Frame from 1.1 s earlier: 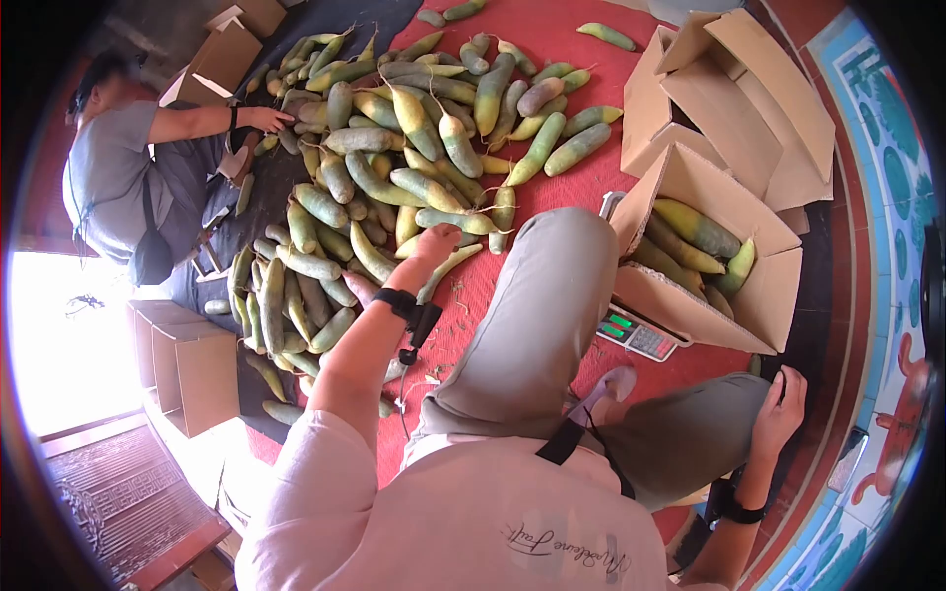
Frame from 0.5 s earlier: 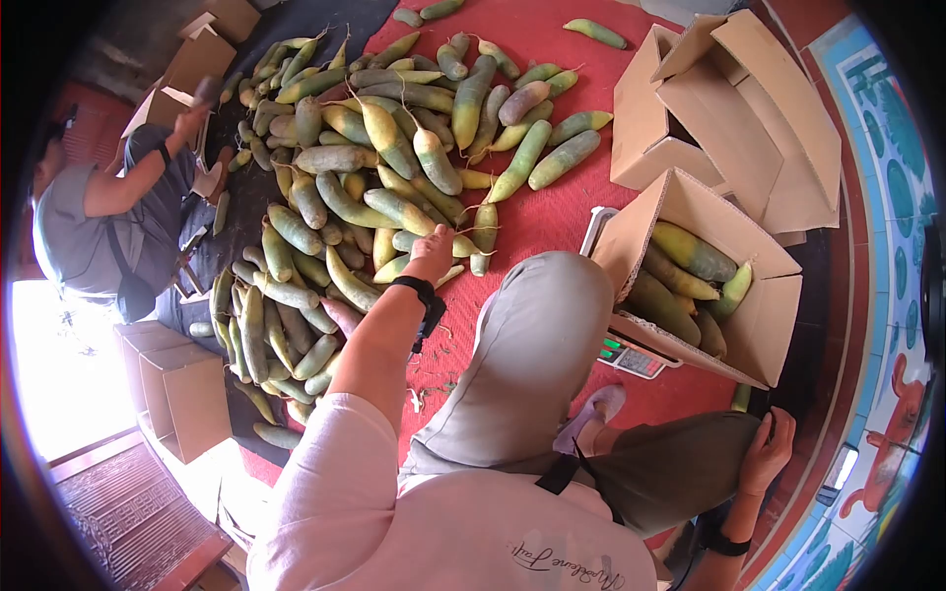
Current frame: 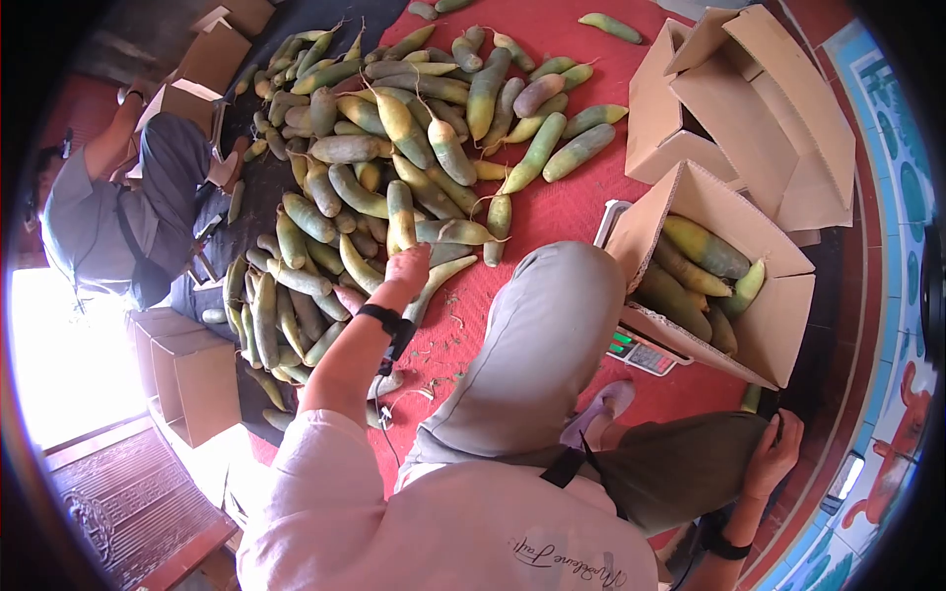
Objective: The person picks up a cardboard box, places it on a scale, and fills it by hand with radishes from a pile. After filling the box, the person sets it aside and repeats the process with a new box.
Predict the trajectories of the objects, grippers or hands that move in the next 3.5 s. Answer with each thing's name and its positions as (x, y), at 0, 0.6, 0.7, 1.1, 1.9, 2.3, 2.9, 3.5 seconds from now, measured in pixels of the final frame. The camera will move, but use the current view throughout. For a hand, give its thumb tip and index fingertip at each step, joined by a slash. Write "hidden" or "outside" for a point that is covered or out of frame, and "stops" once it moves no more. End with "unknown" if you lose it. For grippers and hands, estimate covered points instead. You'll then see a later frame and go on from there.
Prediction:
yellow and grey-green radish: (401, 217) (357, 274) (356, 270) (353, 237) (411, 273) (475, 290) stops
grey-green radish: (454, 232) (454, 232) (454, 232) (454, 232) (454, 232) (454, 232) (454, 231) (442, 251)
left hand: (421, 261)/(423, 258) (322, 249)/(325, 249) (322, 243)/(325, 244) (318, 229)/(313, 224) (417, 235)/(410, 218) (441, 274)/(434, 246) (426, 245)/(427, 216) (441, 271)/(423, 271)

